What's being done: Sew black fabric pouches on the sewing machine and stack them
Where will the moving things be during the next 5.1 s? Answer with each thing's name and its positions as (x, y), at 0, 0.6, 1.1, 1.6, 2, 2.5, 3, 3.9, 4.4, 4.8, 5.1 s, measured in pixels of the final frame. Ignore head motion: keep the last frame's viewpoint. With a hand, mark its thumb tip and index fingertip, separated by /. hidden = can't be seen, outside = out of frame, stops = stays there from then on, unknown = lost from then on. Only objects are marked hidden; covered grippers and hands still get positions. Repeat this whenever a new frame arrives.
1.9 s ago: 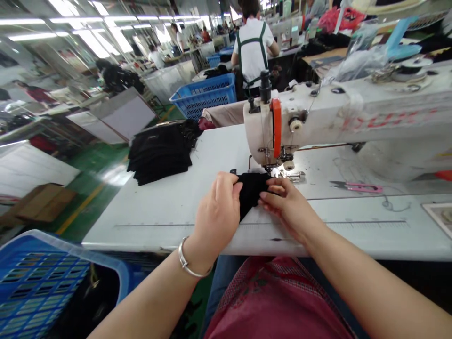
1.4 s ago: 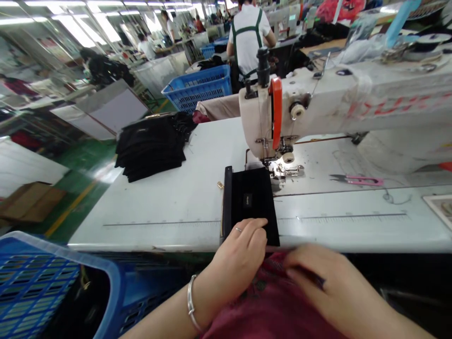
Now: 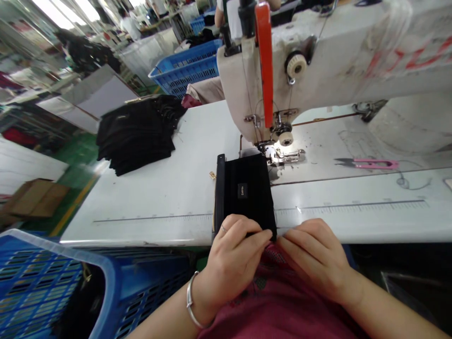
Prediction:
black zippered fabric pouch: (244, 197) (244, 196) (244, 196) (244, 196) (243, 197) (244, 192) (240, 175) (237, 141) (234, 136) stops
left hand: (261, 239)/(273, 236) (262, 242)/(272, 242) (262, 242)/(274, 238) (266, 249)/(276, 241) (222, 202)/(228, 187) (264, 200)/(271, 185) (259, 211)/(269, 205) (255, 170)/(262, 167) (254, 158)/(261, 160) stops
right hand: (286, 248)/(277, 242) (285, 246)/(279, 240) (285, 245)/(278, 241) (288, 246)/(279, 238) (288, 247)/(273, 241) (283, 234)/(271, 238) (277, 205)/(266, 210) (270, 176)/(263, 170) stops

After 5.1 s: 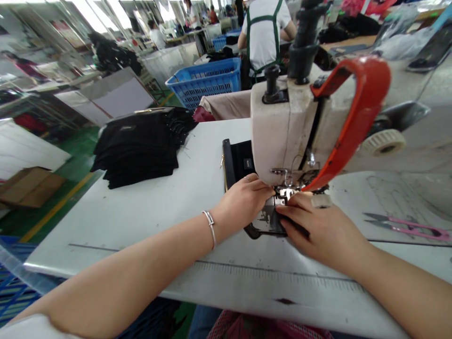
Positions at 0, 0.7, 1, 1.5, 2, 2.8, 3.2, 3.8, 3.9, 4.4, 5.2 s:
black zippered fabric pouch: (244, 167) (241, 228) (246, 236) (246, 222) (241, 213) (237, 194) (236, 184) (236, 182) (236, 182) (236, 183) (234, 185)
left hand: (272, 195)/(274, 198) (262, 211)/(278, 203) (262, 217)/(282, 212) (263, 205)/(278, 201) (280, 245)/(283, 223) (277, 222)/(281, 210) (275, 215)/(279, 203) (276, 208)/(278, 208) (276, 207)/(278, 207) (274, 207)/(278, 205) (277, 209)/(281, 215)
right hand: (287, 219)/(279, 211) (294, 225)/(279, 215) (300, 230)/(286, 227) (301, 224)/(281, 211) (304, 222)/(287, 219) (296, 222)/(280, 207) (305, 209)/(297, 200) (293, 216)/(295, 212) (292, 215)/(289, 206) (297, 206)/(290, 207) (292, 213)/(283, 212)

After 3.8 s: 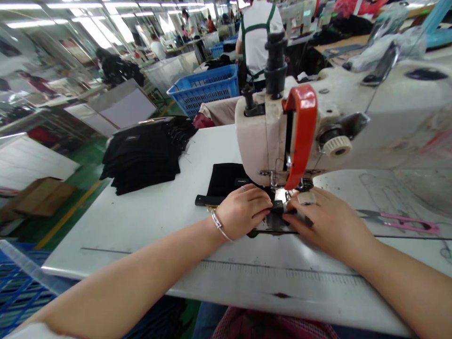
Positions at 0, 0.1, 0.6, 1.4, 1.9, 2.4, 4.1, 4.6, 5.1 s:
black zippered fabric pouch: (233, 185) (233, 184) (233, 186) (231, 188) (230, 189) (231, 183) (225, 228) hidden hidden
left hand: (271, 208)/(274, 208) (271, 207)/(274, 207) (269, 207)/(273, 205) (272, 208)/(277, 214) (272, 208)/(277, 213) (272, 200)/(276, 205) (251, 301)/(257, 240) unknown
right hand: (288, 215)/(290, 211) (287, 214)/(285, 206) (292, 205)/(285, 207) (286, 212)/(278, 212) (287, 210)/(285, 213) (292, 205)/(285, 205) (299, 203)/(293, 197) unknown

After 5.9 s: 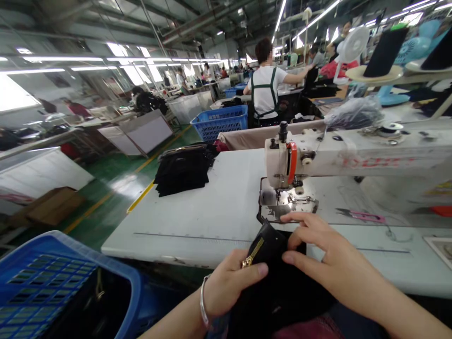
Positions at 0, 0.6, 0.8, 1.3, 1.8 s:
black zippered fabric pouch: (279, 278) (287, 282) (288, 284) (289, 283) (281, 278)
left hand: (271, 269)/(278, 274) (278, 263)/(272, 247) (279, 259)/(274, 247) (278, 253)/(270, 246) (269, 242)/(264, 238)
right hand: (284, 255)/(292, 258) (298, 259)/(308, 266) (299, 258)/(308, 265) (306, 257)/(314, 261) (317, 243)/(329, 243)

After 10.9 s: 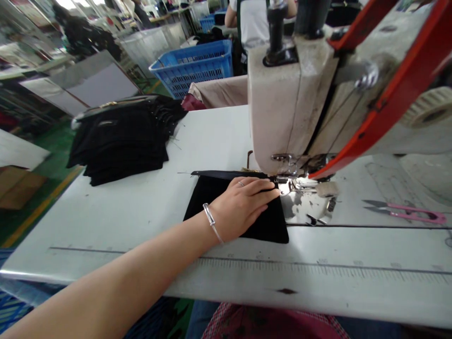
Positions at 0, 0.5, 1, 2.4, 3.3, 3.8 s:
black zippered fabric pouch: (238, 207) (236, 206) (235, 204) (234, 205) (233, 200) (232, 192)
left hand: (266, 205)/(280, 196) (265, 205)/(280, 196) (271, 243)/(281, 204) (274, 244)/(280, 205) (269, 223)/(284, 203) (270, 211)/(279, 193)

